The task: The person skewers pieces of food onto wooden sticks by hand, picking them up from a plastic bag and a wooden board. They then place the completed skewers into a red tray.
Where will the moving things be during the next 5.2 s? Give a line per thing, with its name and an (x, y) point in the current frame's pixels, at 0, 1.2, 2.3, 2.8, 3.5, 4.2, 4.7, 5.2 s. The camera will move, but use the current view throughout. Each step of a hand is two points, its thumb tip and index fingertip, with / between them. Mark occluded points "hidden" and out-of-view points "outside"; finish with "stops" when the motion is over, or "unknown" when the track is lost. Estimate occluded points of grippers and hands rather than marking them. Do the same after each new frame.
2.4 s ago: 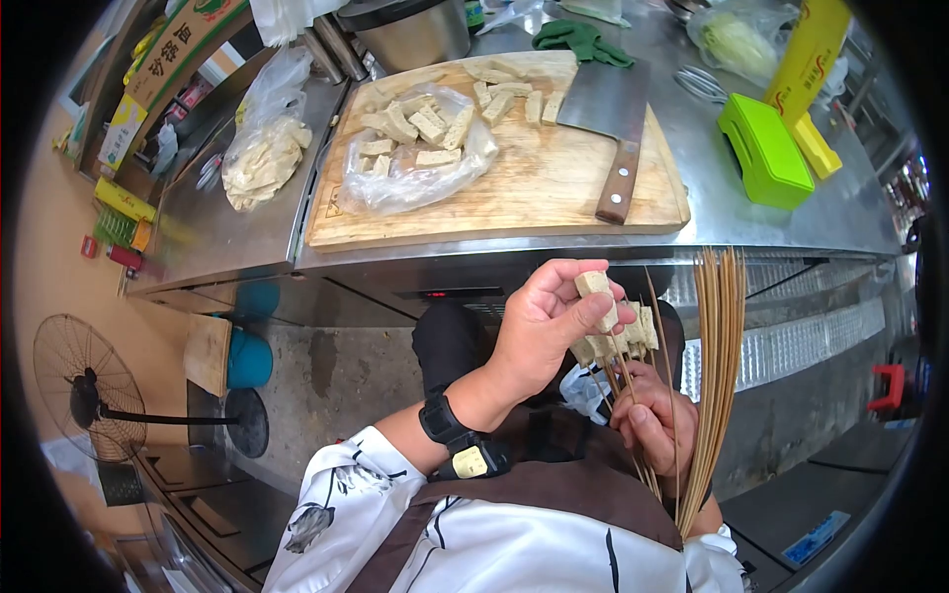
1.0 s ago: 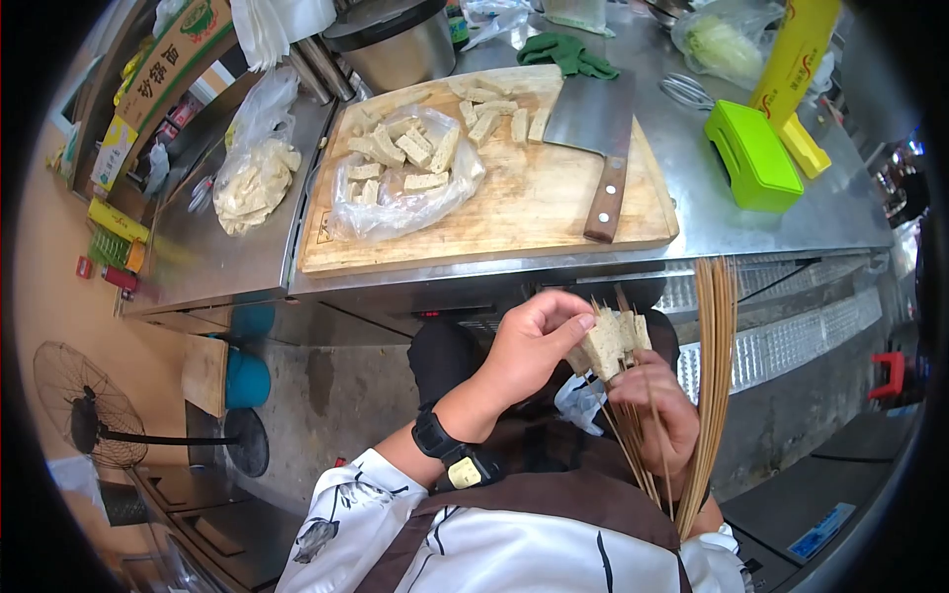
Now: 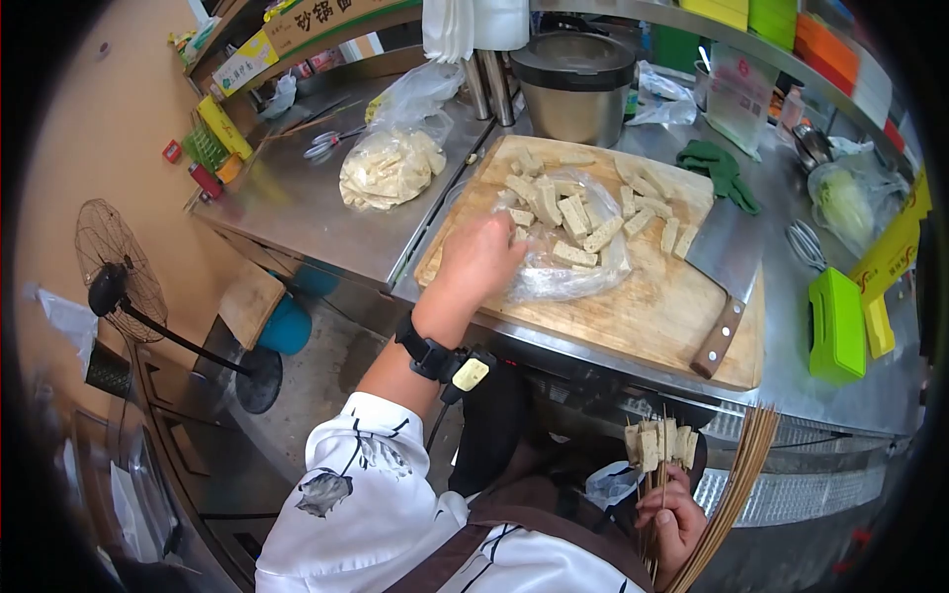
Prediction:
bunch of tofu skewers: (660, 457) (669, 480) (669, 471) (673, 460) (674, 482) (606, 505) (629, 470) (653, 455)
bundle of bare wooden sticks: (733, 497) (733, 528) (731, 513) (730, 501) (726, 530) (702, 518) (706, 518) (723, 496)
pale tofu strip: (517, 234) (668, 409) (674, 430) (672, 438) (658, 470) hidden hidden hidden
left hand: (526, 238)/(512, 225) (662, 396)/(674, 363) (670, 414)/(685, 401) (667, 428)/(682, 418) (657, 446)/(661, 413) (705, 474)/(685, 475) (607, 346)/(614, 331) (565, 257)/(575, 240)
right hand: (661, 510)/(648, 509) (651, 539)/(643, 540) (660, 518)/(649, 523) (660, 507)/(649, 512) (651, 540)/(649, 526) (609, 537)/(609, 524) (642, 533)/(619, 529) (653, 515)/(635, 511)

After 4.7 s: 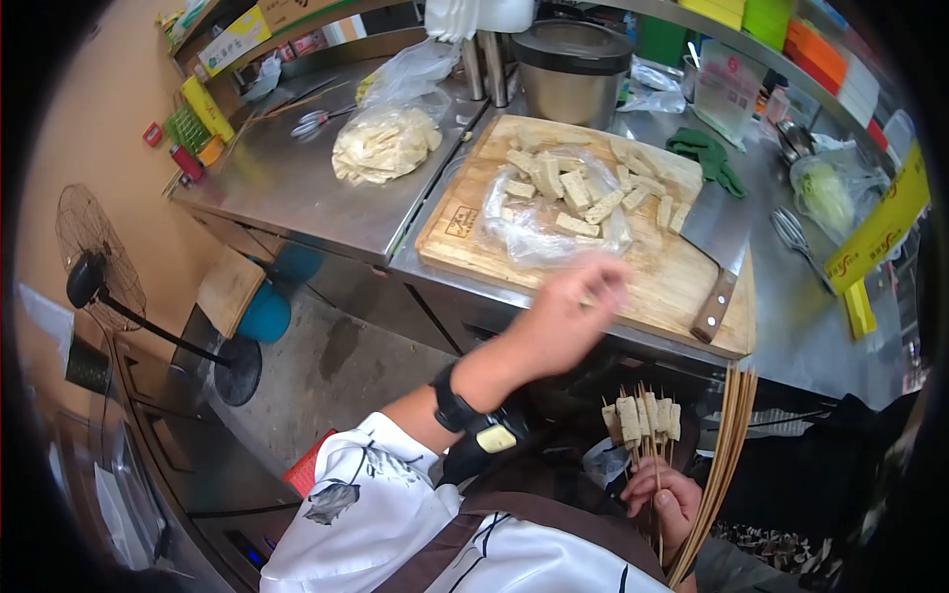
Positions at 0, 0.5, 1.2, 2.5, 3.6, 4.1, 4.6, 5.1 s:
bunch of tofu skewers: (644, 430) (664, 416) (673, 432) (677, 435) (675, 429) (676, 424) (679, 426) (683, 433)
bundle of bare wooden sticks: (722, 471) (734, 452) (736, 475) (733, 476) (731, 468) stops
pale tofu strip: (577, 225) (586, 228) (649, 351) (665, 370) (667, 372) (665, 365) (664, 386) (669, 402)
left hand: (622, 305)/(627, 291) (570, 227)/(578, 211) (651, 344)/(659, 321) (671, 363)/(674, 339) (677, 373)/(678, 345) (658, 328)/(687, 336) (660, 344)/(677, 367) (667, 363)/(683, 387)
right hand: (663, 492)/(637, 491) (670, 473)/(651, 472) (670, 495)/(653, 500) (673, 491)/(655, 498) (672, 482)/(656, 490) stops

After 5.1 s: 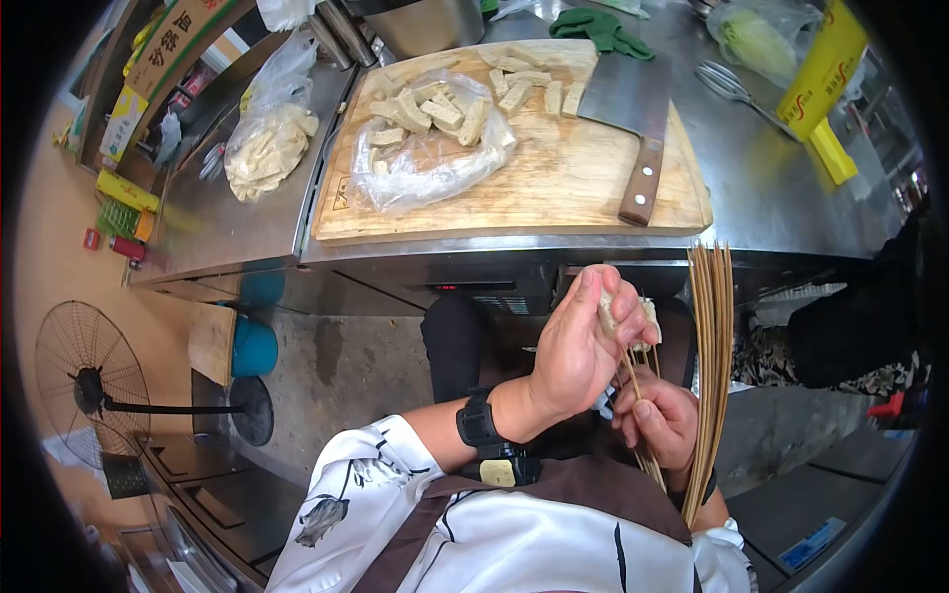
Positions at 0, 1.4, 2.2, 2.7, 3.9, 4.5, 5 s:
bunch of tofu skewers: (644, 344) (650, 356) (631, 344) (631, 347) (658, 323) (665, 329) (670, 328)
bundle of bare wooden sticks: (710, 377) (696, 391) (704, 378) (698, 381) (716, 373) (715, 382) (724, 376)
left hand: (584, 267)/(613, 292) (675, 313)/(674, 322) (660, 305)/(657, 292) (665, 285)/(658, 282) (396, 169)/(398, 148) (391, 195)/(398, 170) (369, 165)/(351, 148)
right hand: (639, 401)/(623, 414) (609, 433)/(614, 433) (636, 395)/(617, 391) (628, 398)/(610, 383) (640, 407)/(628, 391) (643, 413)/(633, 398) (652, 411)/(641, 397)

